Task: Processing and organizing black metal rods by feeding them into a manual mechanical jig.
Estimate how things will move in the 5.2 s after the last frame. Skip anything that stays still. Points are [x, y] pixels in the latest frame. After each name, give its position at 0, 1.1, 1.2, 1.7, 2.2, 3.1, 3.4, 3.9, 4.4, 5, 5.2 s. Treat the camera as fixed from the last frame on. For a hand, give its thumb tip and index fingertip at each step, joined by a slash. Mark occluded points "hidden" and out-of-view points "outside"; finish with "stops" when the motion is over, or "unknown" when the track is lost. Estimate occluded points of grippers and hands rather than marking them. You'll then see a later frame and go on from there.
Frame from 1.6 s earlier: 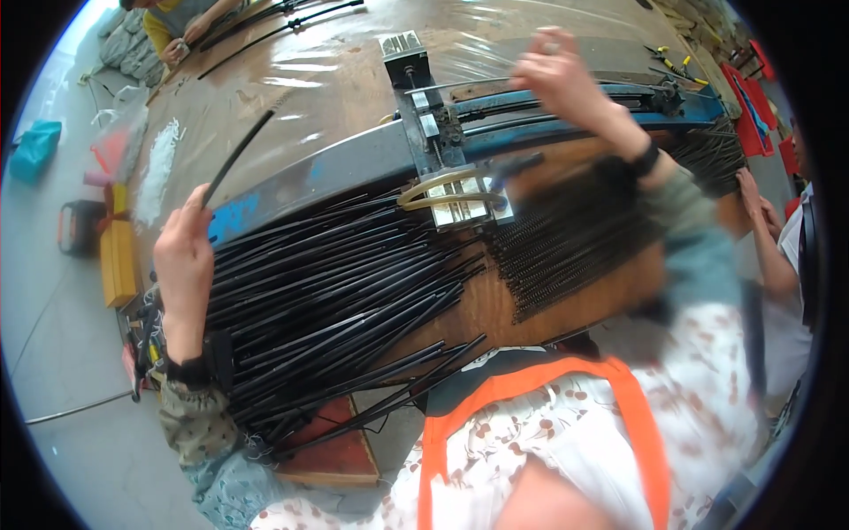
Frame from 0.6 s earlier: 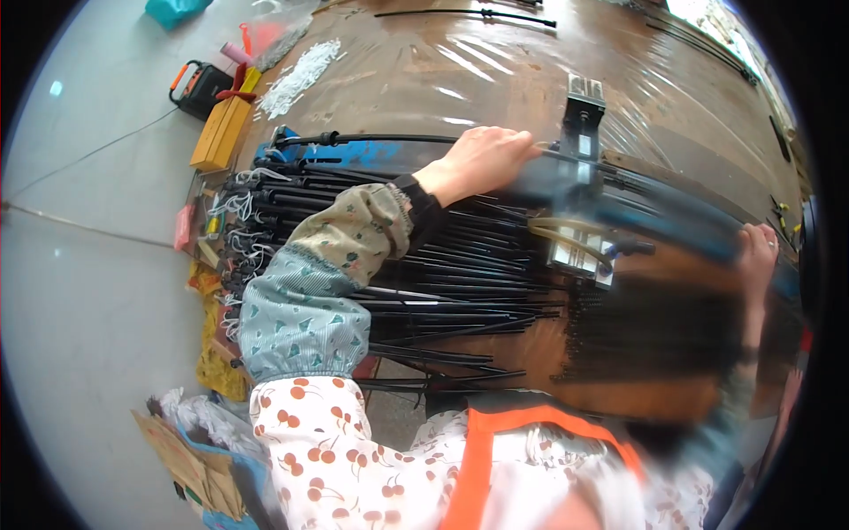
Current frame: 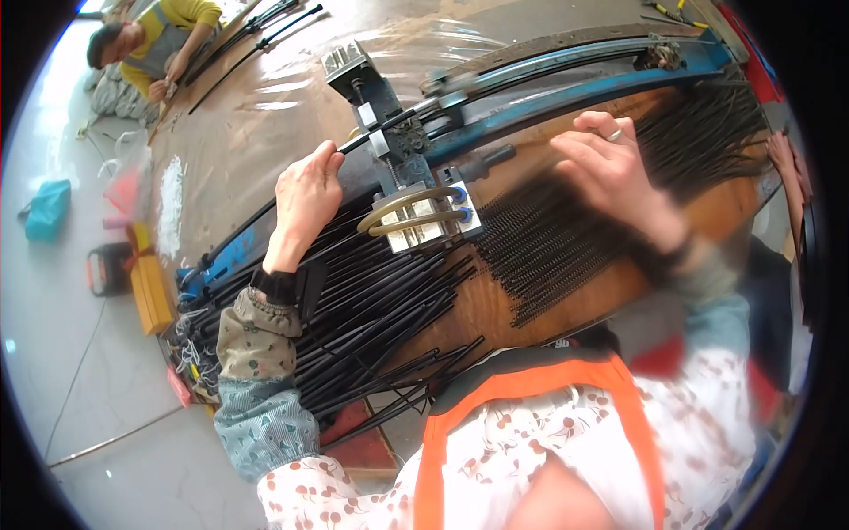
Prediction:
black metal rod: [302, 180] [255, 143] stops
black metal rod: hidden hidden hidden [373, 298] [458, 275] [536, 79] [512, 91] [425, 112] [321, 182] [153, 184] [161, 247]
long thin coil spring: hidden hidden hidden [573, 206] [598, 179] [663, 91] [656, 101] [594, 97] [547, 105] outside outside
left hand: [338, 155]/[329, 160] [333, 239]/[321, 240] [338, 250]/[325, 249] [425, 276]/[423, 257] [467, 260]/[461, 247] [513, 100]/[536, 69] [484, 106]/[494, 97] [387, 130]/[420, 93] [312, 179]/[331, 139] [157, 195]/[150, 163] [167, 259]/[156, 233]
right hand: [566, 161]/[561, 140] [569, 150]/[552, 138] [566, 169]/[548, 158] [489, 260]/[483, 243] [517, 243]/[499, 218] [655, 88]/[663, 67] [620, 108]/[631, 62] [569, 112]/[564, 90] [548, 130]/[535, 93] [447, 90]/[436, 82] [353, 123]/[348, 115]

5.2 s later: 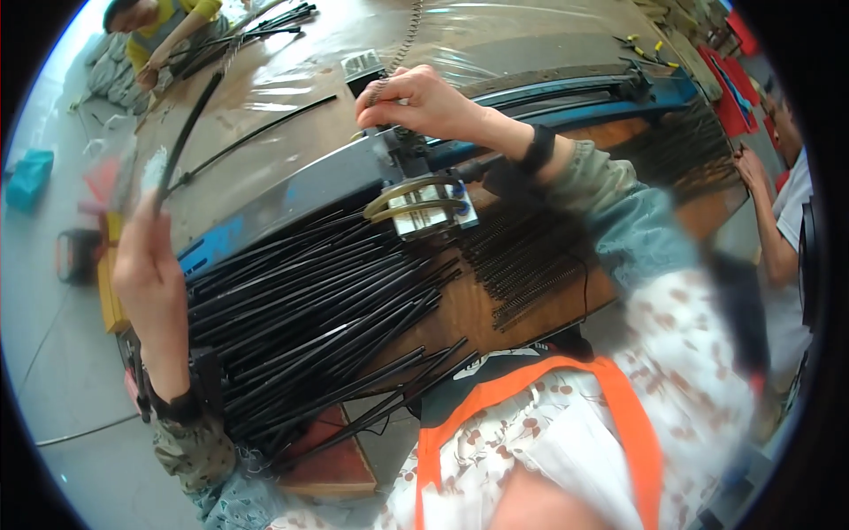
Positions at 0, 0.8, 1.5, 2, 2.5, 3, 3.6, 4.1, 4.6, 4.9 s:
black metal rod: [159, 199] [246, 189] [284, 180] [321, 161] [300, 136] [246, 150] hidden hidden hidden hidden
black metal rod: hidden hidden hidden hidden hidden hidden [333, 312] [385, 298] [413, 143] [443, 133]
long thin coil spring: [415, 16] [523, 85] [489, 105] hidden hidden hidden hidden hidden hidden hidden
long thin coil spring: hidden hidden hidden hidden hidden hidden hidden [566, 226] [582, 143] [589, 147]
left hand: [156, 221]/[152, 189] [320, 157]/[318, 148] [340, 155]/[332, 159] [339, 152]/[331, 158] [305, 136]/[311, 129] [342, 287]/[330, 284] [356, 302]/[355, 289] [404, 301]/[417, 272] [420, 153]/[455, 120] [442, 143]/[468, 116]
right hand: [363, 122]/[357, 116] [605, 74]/[599, 68] [575, 116]/[557, 97] [505, 180]/[501, 156] [538, 218]/[535, 184] [503, 227]/[508, 213] [494, 257]/[476, 222] [509, 260]/[505, 241] [565, 163]/[573, 122] [591, 145]/[598, 120]

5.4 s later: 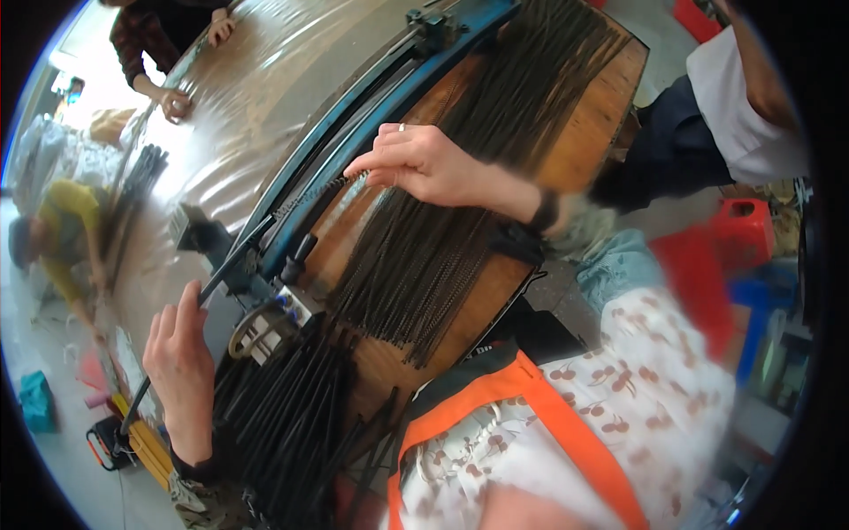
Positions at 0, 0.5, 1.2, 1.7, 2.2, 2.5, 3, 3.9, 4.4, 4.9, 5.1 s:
black metal rod: [190, 310] [208, 364] [101, 392] [145, 435] [142, 431] [153, 428] [167, 381] [180, 339] [187, 320] [144, 359] [144, 359]
long thin coil spring: [338, 183] [338, 204] [233, 142] [175, 259] [143, 240] [224, 179] [332, 110] hidden hidden hidden hidden
left hand: [196, 315]/[194, 280] [223, 346]/[222, 313] [111, 396]/[98, 382] [157, 424]/[145, 415] [154, 418]/[142, 409] [168, 406]/[160, 394] [213, 287]/[215, 290] [212, 292]/[212, 299] [205, 283]/[202, 287] [318, 373]/[308, 374] [313, 384]/[306, 385]
right hand: [369, 183]/[348, 165] [313, 236]/[303, 222] [281, 184]/[276, 178] [217, 284]/[216, 268] [221, 281]/[226, 270] [324, 91]/[316, 92] [412, 26]/[409, 21] [351, 213]/[327, 196] [358, 230]/[339, 216] [377, 304]/[366, 300] [366, 302]/[359, 292]

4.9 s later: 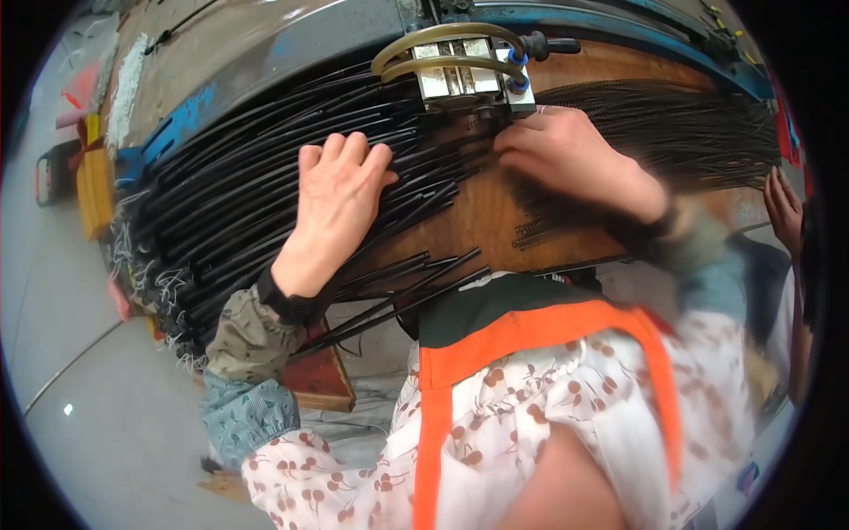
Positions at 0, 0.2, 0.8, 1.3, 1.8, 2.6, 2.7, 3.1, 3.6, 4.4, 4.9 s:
black metal rod: hidden [330, 204] [438, 200] [374, 198] outside outside outside [362, 1] [91, 86] [249, 16] [250, 41]
long thin coil spring: hidden [612, 120] [636, 156] [628, 96] [670, 54] [667, 54] [717, 104] [659, 63] outside outside outside
left hand: [389, 174]/[380, 168] [376, 182]/[370, 178] [432, 202]/[446, 175] [489, 147]/[519, 119] outside outside [381, 7]/outside [327, 21]/outside [88, 105]/[81, 79] outside outside
right hand: [519, 158]/[515, 145] [517, 147]/[515, 133] [549, 173]/[552, 148] [671, 86]/[673, 66] [657, 49]/[660, 31] [643, 48]/[635, 24] [623, 35]/[637, 4] [611, 21]/outside outside [701, 23]/[700, 18] [691, 21]/[694, 20]

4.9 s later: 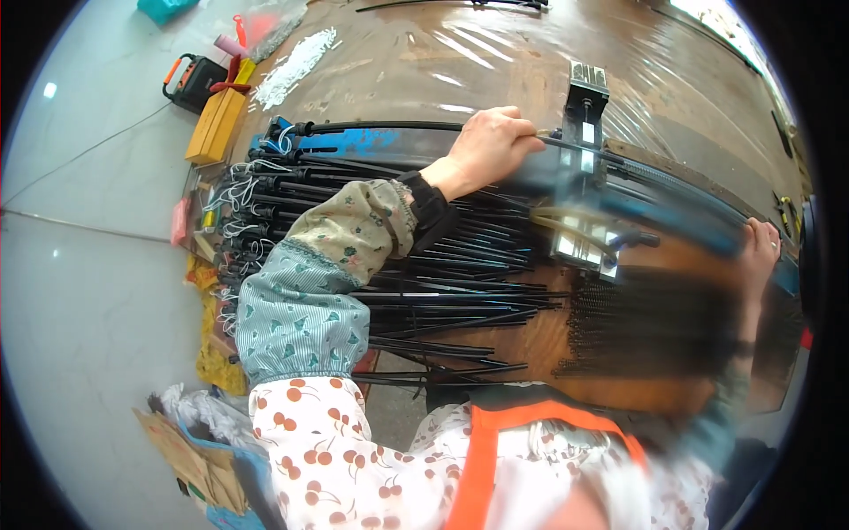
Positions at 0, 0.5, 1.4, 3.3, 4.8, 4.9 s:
black metal rod: [448, 127] [478, 128] [424, 77] [631, 118] hidden hidden
black metal rod: hidden hidden hidden [652, 202] [407, 18] [417, 16]
long thin coil spring: [683, 182] [643, 169] hidden hidden hidden hidden
long thin coil spring: hidden hidden hidden [715, 293] [674, 127] [695, 149]
left hand: [538, 143]/[529, 140] [528, 139]/[514, 137] [440, 91]/[448, 79] [654, 204]/[692, 203] [414, 38]/[411, 16] [418, 34]/[428, 9]
right hand: [751, 224]/[754, 223] [679, 257]/[685, 240] [608, 296]/[613, 285] [719, 265]/[739, 251] [696, 227]/[703, 212] [669, 195]/[667, 183]

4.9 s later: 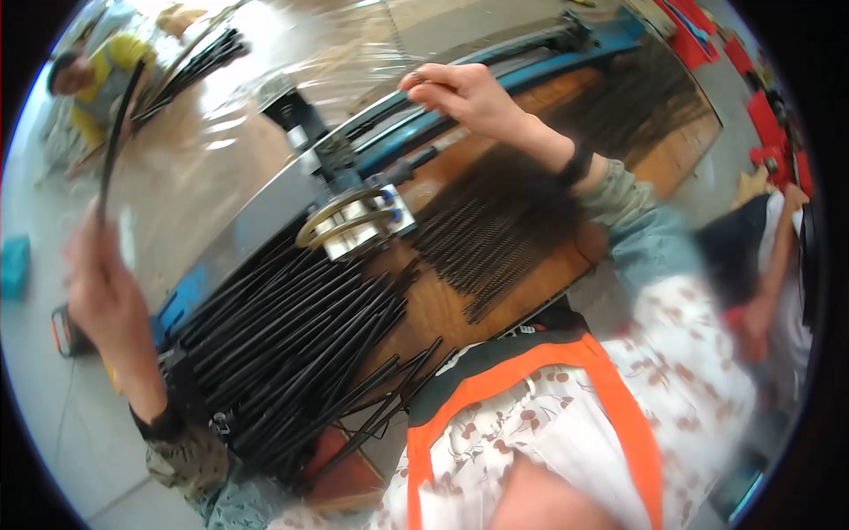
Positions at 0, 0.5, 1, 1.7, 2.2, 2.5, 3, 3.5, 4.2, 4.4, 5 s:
black metal rod: [101, 219] [144, 295] [215, 214] [236, 211] [244, 211] [246, 187] [186, 210] [217, 177] stops
black metal rod: hidden hidden hidden hidden hidden hidden hidden [325, 347] [349, 337] [350, 283] [368, 128]
long thin coil spring: [395, 29] [143, 139] [457, 48] [447, 53] hidden hidden hidden hidden hidden hidden hidden
long thin coil spring: hidden hidden hidden hidden hidden hidden hidden hidden [511, 204] [545, 166] [568, 107]
left hand: [105, 238]/[97, 212] [140, 310]/[129, 293] [249, 182]/[244, 178] [283, 164]/[278, 168] [273, 173]/[265, 183] [263, 169]/[256, 177] [228, 233]/[216, 224] [355, 327]/[344, 323] [369, 334]/[367, 310] [357, 276]/[364, 250] [379, 135]/[400, 108]
right hand: [410, 93]/[401, 84] [277, 170]/[288, 157] [543, 13]/[540, 9] [538, 30]/[527, 18] [469, 143]/[455, 121] [432, 156]/[422, 143] [492, 266]/[489, 239] [439, 247]/[439, 235] [452, 262]/[435, 251] [476, 218]/[463, 181] [546, 97]/[556, 62]

